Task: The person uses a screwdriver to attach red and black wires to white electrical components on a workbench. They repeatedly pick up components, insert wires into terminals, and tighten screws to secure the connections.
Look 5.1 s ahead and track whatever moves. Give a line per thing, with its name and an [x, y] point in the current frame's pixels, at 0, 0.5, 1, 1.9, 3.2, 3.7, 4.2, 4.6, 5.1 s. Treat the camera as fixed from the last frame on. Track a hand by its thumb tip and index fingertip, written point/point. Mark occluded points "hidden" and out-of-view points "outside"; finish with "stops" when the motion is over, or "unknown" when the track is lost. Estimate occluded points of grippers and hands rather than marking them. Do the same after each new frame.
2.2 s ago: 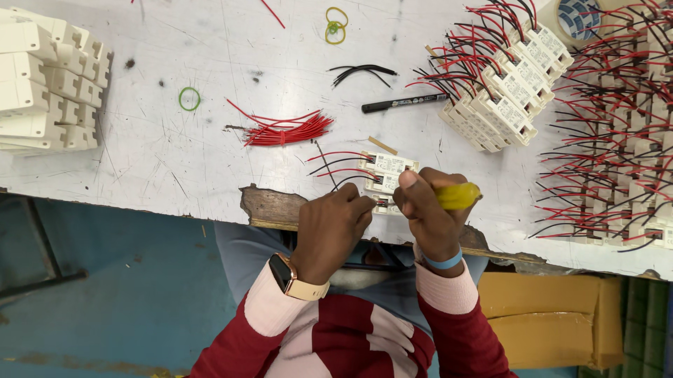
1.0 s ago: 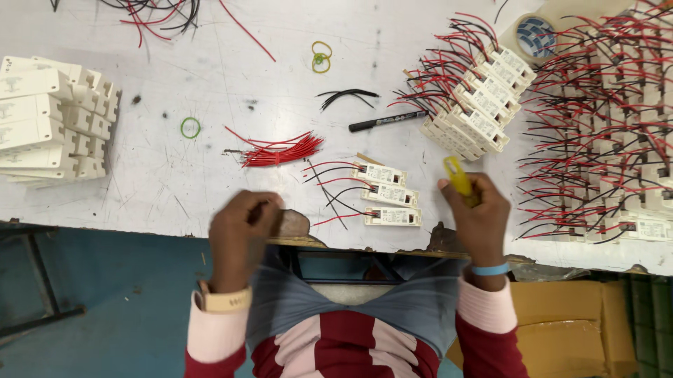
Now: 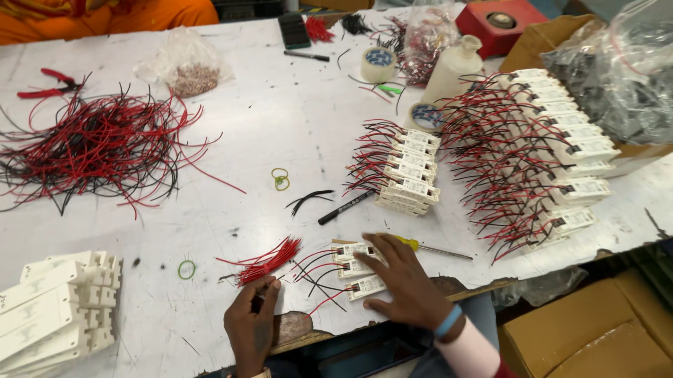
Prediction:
three white components with red and black wires: [363, 268] [409, 153] [416, 127] [409, 133] [408, 140] [410, 154] stops
small wooden stick: [343, 240] [343, 240] [343, 240] [343, 240] [343, 240] [343, 240] [323, 242] [314, 264] [314, 264]
left hand: [276, 284]/[269, 279] [276, 281]/[271, 277] [273, 280]/[268, 276] [271, 279]/[267, 276] [268, 279]/[263, 277] [264, 283]/[260, 280] [262, 283]/[256, 279] [243, 295]/[237, 290] [248, 277]/[251, 266]
right hand: [367, 306]/[359, 255] [396, 187]/[413, 125] [407, 142]/[413, 107] [403, 125]/[413, 114] [407, 123]/[408, 118] [363, 253]/[361, 247] [322, 261]/[314, 251] [329, 283]/[328, 272] [323, 300]/[322, 292]

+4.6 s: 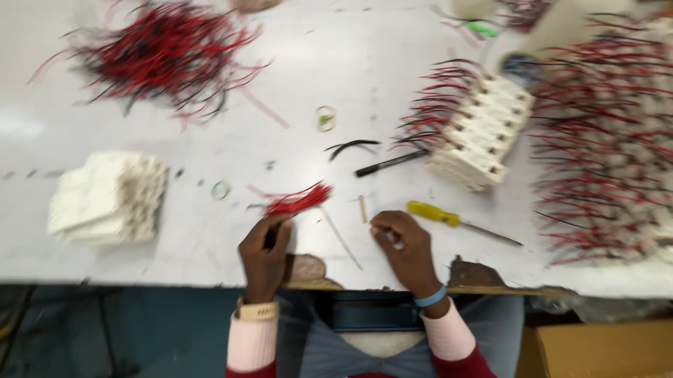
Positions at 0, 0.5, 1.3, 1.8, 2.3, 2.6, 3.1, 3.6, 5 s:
yellow-handled screwdriver: [461, 222] [461, 222] [461, 222] [461, 222] [461, 222] [461, 222] [461, 222] [461, 222] [406, 192]
three white electrical components: hidden [69, 216] [96, 203] [273, 272] [383, 258] [386, 249] [387, 240] [385, 234] [385, 244]
small bunch of black wires: [352, 144] [352, 144] [352, 144] [352, 144] [352, 144] [352, 144] [369, 141] hidden [346, 227]
left hand: [288, 224]/[284, 218] [294, 208]/[298, 198] [110, 239]/[105, 166] [281, 309]/[249, 203] [375, 297]/[349, 231] [346, 176]/[345, 170] [353, 150]/[360, 144] [339, 180]/[338, 185] [352, 230]/[350, 228]
right hand: [372, 233]/[374, 222] [363, 248]/[363, 240] [354, 251]/[356, 243] [360, 282]/[362, 239] [377, 294]/[379, 237] [383, 288]/[385, 236] [390, 277]/[390, 227] [394, 251]/[403, 225] [401, 164]/[400, 192]

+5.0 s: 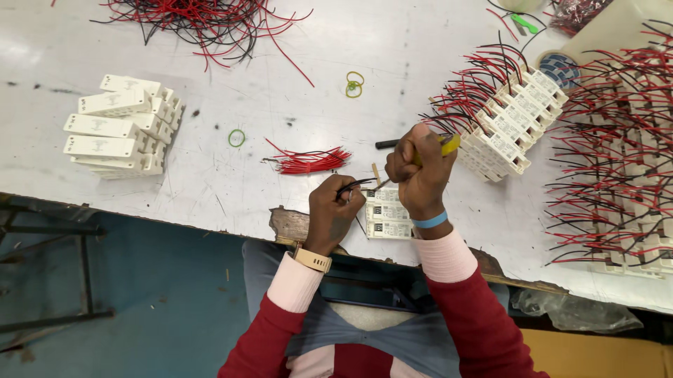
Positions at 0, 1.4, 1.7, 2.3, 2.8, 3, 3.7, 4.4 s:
yellow-handled screwdriver: [423, 160] [427, 174] [437, 184] [429, 182] [422, 186] [420, 186] [419, 188] [426, 184]
small bunch of black wires: [352, 186] [348, 189] [292, 207] [352, 211] [351, 211] [355, 211] stops
left hand: [357, 191]/[355, 188] [358, 194]/[351, 185] [316, 204]/[315, 200] [364, 212]/[364, 211] [365, 210]/[363, 208] [368, 213]/[364, 208] [366, 215]/[361, 210] [368, 219]/[362, 215]
right hand: [426, 128]/[418, 159] [432, 145]/[419, 169] [445, 159]/[429, 185] [421, 159]/[414, 187] [411, 165]/[407, 193] [405, 166]/[404, 192] [401, 169]/[403, 194] [420, 162]/[417, 189]

